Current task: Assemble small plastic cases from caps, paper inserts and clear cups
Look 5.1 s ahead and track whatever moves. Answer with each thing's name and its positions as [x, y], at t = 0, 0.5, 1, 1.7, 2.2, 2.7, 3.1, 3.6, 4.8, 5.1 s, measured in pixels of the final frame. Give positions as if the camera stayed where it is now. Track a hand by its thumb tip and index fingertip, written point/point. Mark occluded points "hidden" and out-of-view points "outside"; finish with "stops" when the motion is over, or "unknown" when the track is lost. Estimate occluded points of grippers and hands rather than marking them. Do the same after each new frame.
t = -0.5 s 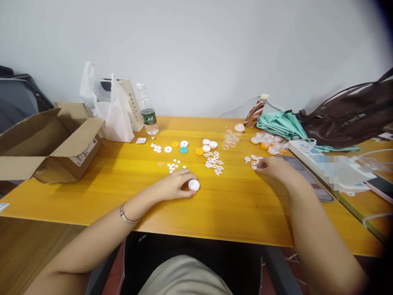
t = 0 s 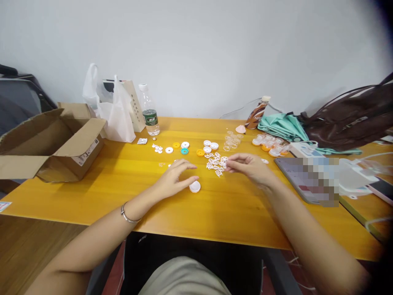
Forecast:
white printed paper insert: [224, 164] [195, 165] [193, 163] [192, 163] [192, 164] [193, 163] [194, 166] [195, 172] stops
white printed paper insert: hidden hidden [216, 155] [226, 153] [215, 204] [213, 202] [203, 160] [195, 169] stops
left hand: [196, 179]/[198, 169] [195, 171]/[194, 172] [194, 169]/[192, 170] [192, 169]/[191, 170] [192, 170]/[191, 170] [192, 170]/[191, 171] [193, 172]/[193, 173] [196, 176]/[196, 177] [192, 176]/[196, 165] [192, 176]/[196, 169]
right hand: [227, 163]/[226, 163] [196, 169]/[196, 169] [216, 153]/[217, 153] [227, 150]/[226, 149] [215, 173]/[216, 171] [213, 207]/[211, 205] [206, 162]/[204, 157] [199, 169]/[196, 166] [195, 173]/[195, 166] [196, 174]/[196, 168]

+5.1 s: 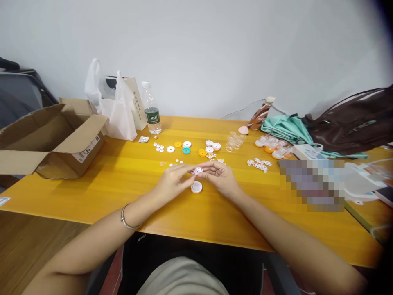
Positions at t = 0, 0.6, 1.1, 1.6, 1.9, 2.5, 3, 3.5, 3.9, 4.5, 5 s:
left hand: [195, 176]/[199, 169] [195, 176]/[198, 167] [195, 176]/[198, 169] [195, 175]/[201, 167] [197, 176]/[202, 169] [197, 171]/[198, 174] [198, 173]/[197, 178] [199, 177]/[198, 179] [197, 173]/[197, 177] stops
right hand: [199, 175]/[198, 168] [200, 174]/[199, 166] [199, 174]/[198, 166] [200, 171]/[201, 167] [199, 172]/[200, 170] [201, 171]/[201, 169] [202, 171]/[197, 164] [202, 172]/[201, 160] [221, 152]/[220, 149] [212, 165]/[210, 164] [213, 162]/[212, 162]

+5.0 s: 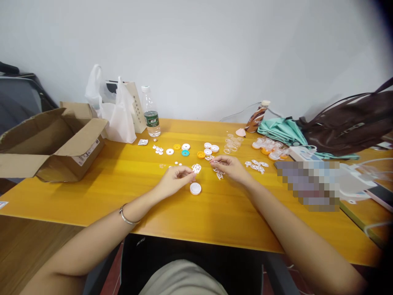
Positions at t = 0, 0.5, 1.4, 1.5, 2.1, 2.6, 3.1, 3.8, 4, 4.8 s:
white printed paper insert: [196, 168] [197, 168] [197, 170] [198, 170] [197, 170] [198, 171] [198, 171] [195, 185] stops
white printed paper insert: [212, 161] [209, 164] [205, 165] [203, 168] [200, 169] [199, 169] [200, 169] hidden hidden hidden
left hand: [196, 175]/[196, 178] [196, 175]/[195, 178] [196, 176]/[197, 180] [197, 176]/[197, 180] [197, 177]/[198, 180] [197, 177]/[199, 179] [197, 178]/[198, 178] [198, 194]/[194, 186] stops
right hand: [211, 163]/[211, 163] [211, 164]/[211, 161] [205, 169]/[205, 163] [203, 170]/[203, 165] [199, 172]/[197, 165] [199, 171]/[198, 162] [199, 172]/[201, 167] [196, 186]/[194, 183] [196, 186]/[195, 184] [196, 187]/[195, 186]

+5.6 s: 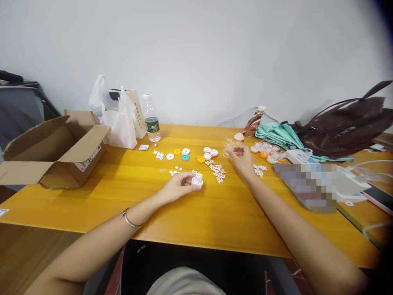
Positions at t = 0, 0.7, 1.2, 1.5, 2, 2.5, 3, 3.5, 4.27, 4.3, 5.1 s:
clear plastic cup: [227, 153] [232, 150] [200, 169] [199, 171] [199, 171] [194, 176] stops
left hand: [201, 188]/[201, 180] [202, 186]/[203, 182] [202, 185]/[204, 178] [200, 184]/[201, 176] [197, 182]/[199, 169] [193, 178]/[196, 169] [194, 180]/[195, 172] [193, 179]/[194, 168] [194, 180]/[199, 170] [194, 180]/[199, 170] [192, 176]/[197, 169]
right hand: [227, 149]/[234, 149] [224, 149]/[233, 145] [201, 175]/[204, 166] [201, 178]/[203, 166] [199, 181]/[193, 172] [194, 190]/[192, 180] [194, 192]/[194, 181] [195, 189]/[194, 182] [194, 190]/[194, 181] [194, 189]/[194, 181] [197, 187]/[192, 185]

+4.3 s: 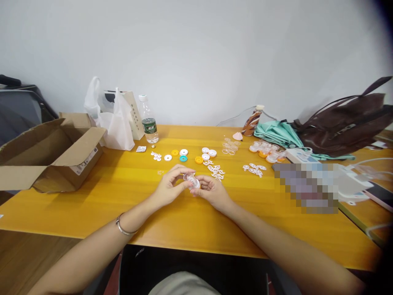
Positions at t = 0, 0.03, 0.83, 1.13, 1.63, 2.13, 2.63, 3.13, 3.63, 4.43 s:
right hand: [191, 192]/[191, 182] [191, 191]/[191, 183] [193, 189]/[189, 186] [190, 191]/[190, 181] [190, 192]/[188, 183] [194, 186]/[190, 187] [190, 191]/[190, 186] [191, 190]/[191, 187] [192, 189]/[190, 188] [196, 184]/[192, 184]

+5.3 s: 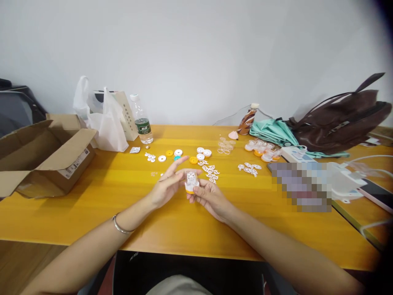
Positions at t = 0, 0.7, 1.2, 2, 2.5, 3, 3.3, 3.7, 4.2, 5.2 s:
white and orange round cap: [192, 188] [191, 188] [191, 191] [194, 187] [191, 194] [193, 195] [193, 187] [193, 184] [193, 194] [206, 170]
white printed paper insert: [191, 178] [190, 178] [189, 181] [193, 179] [189, 183] [191, 184] [189, 178] [190, 177] [190, 182] [212, 169]
clear plastic cup: [191, 176] [190, 176] [189, 180] [192, 177] [189, 182] [191, 182] [188, 177] [189, 175] [190, 181] [214, 169]
left hand: [183, 172]/[189, 160] [177, 176]/[190, 161] [173, 168]/[189, 161] [189, 179]/[189, 174] [193, 187]/[199, 183] [190, 194]/[201, 182] [190, 188]/[197, 179] [192, 186]/[195, 182] [190, 193]/[199, 188] [189, 186]/[193, 164]
right hand: [193, 188]/[188, 187] [192, 190]/[188, 188] [192, 193]/[186, 189] [192, 188]/[189, 186] [192, 194]/[189, 197] [197, 196]/[191, 195] [196, 188]/[190, 194] [195, 189]/[188, 193] [200, 192]/[189, 197] [211, 169]/[214, 167]

